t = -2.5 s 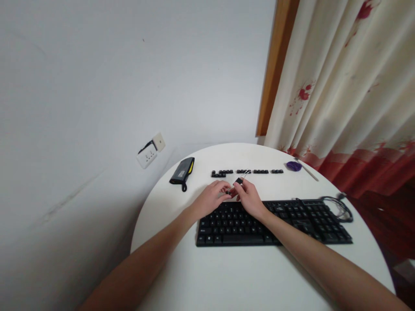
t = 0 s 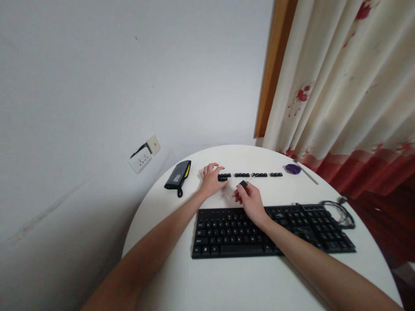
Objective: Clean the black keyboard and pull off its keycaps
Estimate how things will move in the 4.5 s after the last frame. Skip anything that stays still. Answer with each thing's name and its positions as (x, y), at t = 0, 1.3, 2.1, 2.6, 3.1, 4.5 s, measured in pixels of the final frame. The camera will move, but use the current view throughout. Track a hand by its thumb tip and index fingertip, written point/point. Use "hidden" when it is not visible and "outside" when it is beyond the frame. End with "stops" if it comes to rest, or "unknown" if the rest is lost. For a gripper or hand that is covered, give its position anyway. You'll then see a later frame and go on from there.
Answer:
wire keycap puller with black handle: (243, 185) (243, 185) (235, 198) (230, 208) (232, 204) (232, 201)
left hand: (227, 182)/(225, 169) (227, 182)/(223, 168) (225, 202)/(229, 204) (227, 225)/(227, 217) (231, 223)/(230, 216) (233, 220)/(234, 212)
right hand: (238, 184)/(236, 192) (238, 184)/(236, 192) (231, 202)/(233, 208) (229, 213)/(229, 218) (230, 209)/(227, 214) (229, 206)/(230, 211)

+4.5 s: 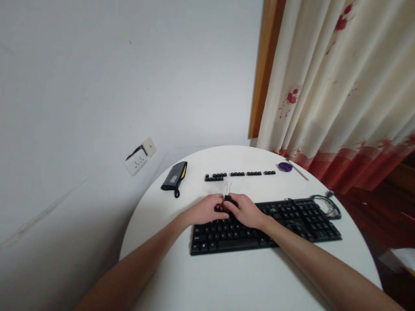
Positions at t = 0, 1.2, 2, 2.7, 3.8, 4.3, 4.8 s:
wire keycap puller with black handle: (228, 199) (236, 187) (237, 186) (241, 184) stops
black keycap: hidden (226, 198) (230, 201) (225, 179) stops
left hand: (229, 217)/(230, 209) (229, 202)/(230, 195) (231, 203)/(233, 200) (228, 184)/(229, 181) (227, 182)/(225, 172) (226, 180)/(223, 170) (210, 170)/(211, 163)
right hand: (225, 203)/(226, 208) (232, 189)/(231, 194) (233, 188)/(233, 195) (237, 184)/(236, 191) stops

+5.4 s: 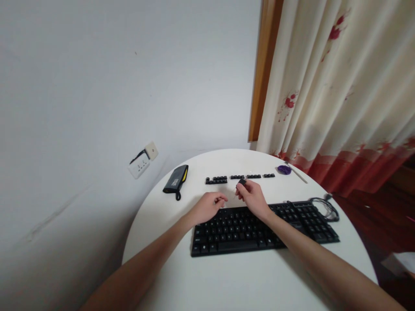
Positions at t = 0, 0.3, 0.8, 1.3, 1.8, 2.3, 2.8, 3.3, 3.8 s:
wire keycap puller with black handle: (242, 182) (237, 197) (232, 207) (237, 195) (242, 192) (244, 191) stops
black keycap: hidden hidden hidden hidden (233, 205) (235, 204) (231, 199) (230, 185) (231, 181)
left hand: (225, 201)/(230, 203) (228, 209)/(232, 211) (232, 219)/(230, 216) (236, 214)/(234, 214) (236, 210)/(237, 203) (234, 207)/(238, 202) (233, 202)/(233, 198) (233, 189)/(234, 187) (232, 184)/(231, 178)
right hand: (237, 185)/(237, 193) (234, 199)/(235, 206) (231, 211)/(230, 215) (234, 198)/(236, 206) (238, 194)/(237, 199) (240, 193)/(239, 199) (241, 191)/(240, 199) stops

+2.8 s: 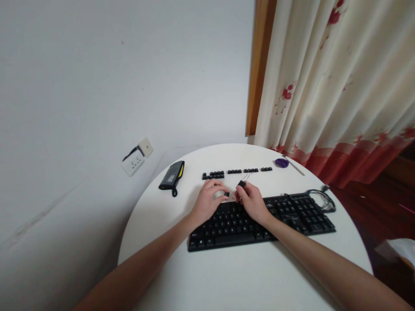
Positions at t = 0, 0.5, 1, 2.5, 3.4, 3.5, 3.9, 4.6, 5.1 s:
wire keycap puller with black handle: (242, 185) (243, 184) (242, 185) (243, 185) (242, 187) (241, 188) (238, 191) stops
black keycap: (227, 194) (227, 180) (227, 176) stops
left hand: (229, 197)/(229, 193) (230, 184)/(230, 182) (229, 179)/(228, 173) (226, 177)/(225, 169) (228, 196)/(232, 199) (228, 201)/(232, 205) (231, 204)/(233, 207) stops
right hand: (237, 186)/(236, 194) (239, 185)/(237, 192) (238, 185)/(236, 193) (238, 185)/(236, 194) (239, 189)/(240, 196) (239, 191)/(240, 198) (236, 195)/(238, 201) stops

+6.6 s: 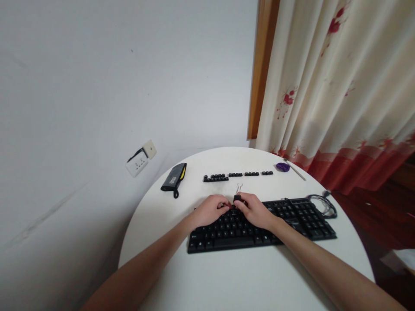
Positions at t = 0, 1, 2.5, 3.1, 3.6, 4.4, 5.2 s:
wire keycap puller with black handle: (237, 198) (234, 203) (241, 190) stops
left hand: (230, 207)/(232, 211) (228, 208)/(231, 209) (234, 206)/(235, 200) (234, 205)/(238, 203) stops
right hand: (235, 202)/(237, 208) (233, 206)/(237, 212) (239, 194)/(238, 200) stops

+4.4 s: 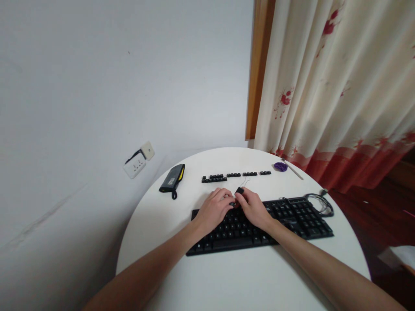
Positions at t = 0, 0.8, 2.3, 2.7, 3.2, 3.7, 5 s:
black keycap: (232, 204) (232, 204) (234, 204) (225, 188) (231, 180) (229, 179) (229, 177)
left hand: (231, 206)/(236, 203) (232, 206)/(236, 203) (234, 206)/(238, 203) (226, 190)/(227, 187) (233, 184)/(232, 181) (233, 182)/(231, 171) (234, 178)/(229, 167)

